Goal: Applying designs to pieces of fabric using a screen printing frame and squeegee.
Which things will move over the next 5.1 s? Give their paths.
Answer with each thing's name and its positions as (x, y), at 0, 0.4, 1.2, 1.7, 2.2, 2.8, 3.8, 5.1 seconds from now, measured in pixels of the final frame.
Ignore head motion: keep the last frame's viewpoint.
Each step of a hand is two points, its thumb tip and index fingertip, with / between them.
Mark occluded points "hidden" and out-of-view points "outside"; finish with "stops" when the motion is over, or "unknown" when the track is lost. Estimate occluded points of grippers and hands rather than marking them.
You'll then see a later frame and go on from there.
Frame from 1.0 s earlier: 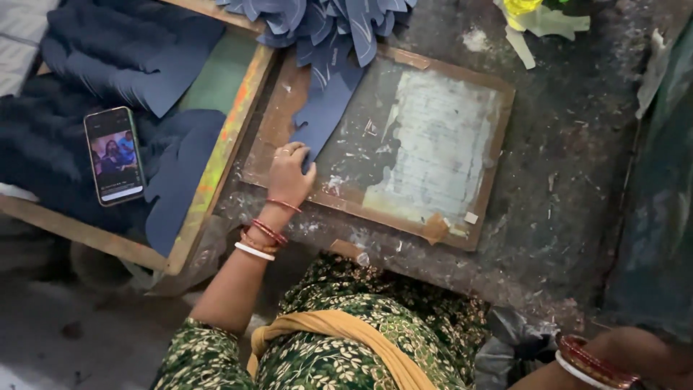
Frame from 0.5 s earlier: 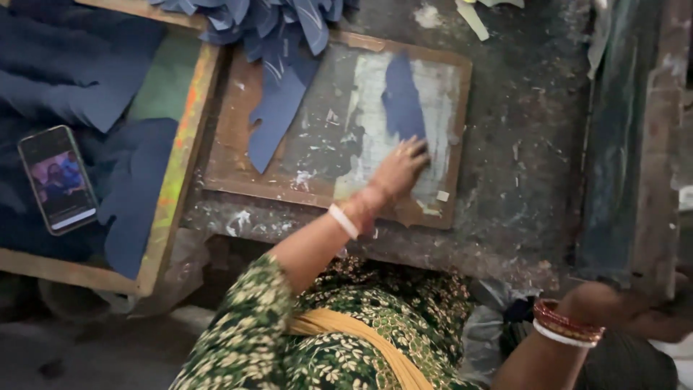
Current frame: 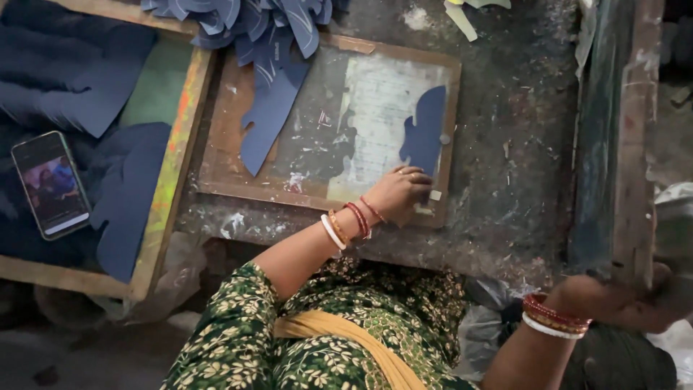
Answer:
navy fabric piece: (424, 132) (426, 142) (426, 142) (426, 142) (424, 128) (420, 111) hidden hidden
navy fabric piece: (270, 117) (270, 117) (270, 117) (270, 117) (270, 117) (270, 117) (427, 116) (421, 156)
wooden screen printing frame: (619, 141) (539, 125) (492, 132) (485, 129) (495, 129) (607, 133) (600, 137) (486, 128)
small squeegee: hidden (533, 226) (419, 172) (420, 135) (480, 210) hidden hidden (421, 124)
left hand: (417, 205)/(428, 196) (427, 235)/(435, 232) (388, 240)/(360, 229) (385, 241)/(360, 227) (405, 238)/(381, 224) (396, 95)/(397, 88) (414, 192)/(425, 176) (383, 238)/(361, 229)
right hand: (659, 279)/(640, 280) (537, 233)/(545, 220) (422, 179)/(426, 169) (430, 145)/(421, 131) (477, 215)/(479, 204) (644, 264)/(639, 264) (649, 256)/(622, 260) (438, 133)/(424, 121)

